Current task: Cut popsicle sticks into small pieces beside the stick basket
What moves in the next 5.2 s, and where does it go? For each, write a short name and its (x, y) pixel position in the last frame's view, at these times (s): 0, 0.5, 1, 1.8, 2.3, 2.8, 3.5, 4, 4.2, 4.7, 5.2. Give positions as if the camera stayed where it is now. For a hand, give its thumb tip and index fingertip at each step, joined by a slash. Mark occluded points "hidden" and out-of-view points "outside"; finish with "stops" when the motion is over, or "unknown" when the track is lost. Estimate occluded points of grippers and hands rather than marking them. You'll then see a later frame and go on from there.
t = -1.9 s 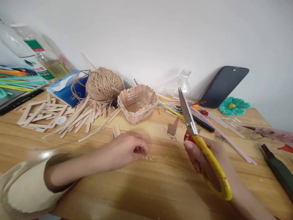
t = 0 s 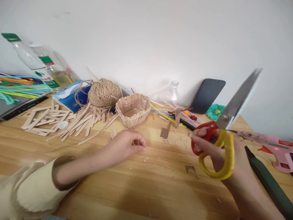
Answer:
red and yellow scissors: (214, 131) (208, 141) (191, 140) (209, 129) (245, 123) (245, 124) (258, 123) (255, 123) (260, 122) (275, 123) (268, 123)
tiny cut piece of popsicle stick: (145, 149) (171, 151) (163, 153) hidden hidden hidden hidden hidden hidden hidden hidden
curved brown cardboard scrap: (178, 116) (178, 116) (178, 116) (178, 116) (178, 116) (178, 116) (178, 116) (178, 116) (178, 116) (178, 116) (181, 110)
left hand: (144, 148)/(145, 150) (170, 147)/(171, 149) (145, 130)/(143, 138) (151, 152)/(154, 153) (156, 157)/(158, 161) (156, 158)/(157, 159) (143, 161)/(144, 167) (149, 152)/(152, 155) (167, 131)/(167, 134) (170, 124)/(169, 119) (170, 111)/(173, 111)

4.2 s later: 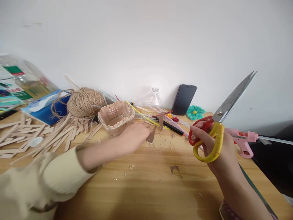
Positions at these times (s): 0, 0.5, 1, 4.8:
red and yellow scissors: (217, 120) (226, 119) (221, 120) hidden
left hand: (150, 134)/(152, 137) (155, 127)/(153, 123) (151, 116)/(154, 115) unknown
right hand: (190, 126)/(197, 130) (195, 124)/(204, 131) (193, 123)/(200, 133) (174, 137)/(168, 128)

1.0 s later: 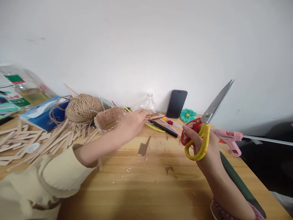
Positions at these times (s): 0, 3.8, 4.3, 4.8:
red and yellow scissors: (205, 121) hidden hidden (62, 146)
right hand: (182, 125)/(189, 134) (168, 139)/(163, 131) (158, 132)/(158, 130) (148, 140)/(148, 144)

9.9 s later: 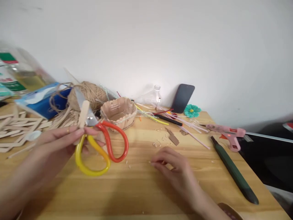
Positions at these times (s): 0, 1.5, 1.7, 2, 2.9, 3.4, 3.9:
red and yellow scissors: (92, 123) (81, 118) (80, 117) (70, 113) (150, 130) (168, 121) (180, 120)
wooden popsicle stick: (83, 116) (72, 107) (70, 106) (56, 101) (146, 127) (143, 125) (136, 120)
left hand: (79, 130)/(87, 131) (77, 121)/(79, 127) (75, 120)/(84, 121) (65, 114)/(74, 115) (150, 142)/(165, 141) (141, 135)/(147, 135) (137, 120)/(140, 128)
right hand: (156, 157)/(154, 162) (135, 214)/(124, 199) outside (155, 195)/(150, 159) (152, 144)/(156, 132) (157, 129)/(156, 139) (173, 127)/(169, 127)

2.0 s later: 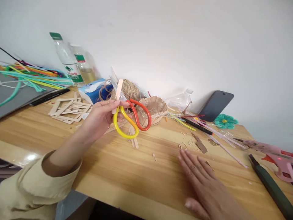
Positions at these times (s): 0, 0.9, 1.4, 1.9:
red and yellow scissors: (125, 103) (186, 130) (205, 125) (216, 127)
wooden popsicle stick: (119, 92) (190, 125) (176, 125) (170, 118)
left hand: (120, 103)/(127, 105) (195, 138)/(212, 141) (173, 134)/(179, 134) (172, 119)/(172, 127)
right hand: (181, 195)/(180, 158) (183, 145)/(187, 135) (192, 131)/(186, 141) (208, 133)/(201, 133)

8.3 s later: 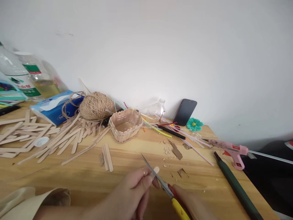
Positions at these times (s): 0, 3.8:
red and yellow scissors: (169, 193) (207, 169)
right hand: (164, 215)/(163, 206) (201, 177)/(211, 199)

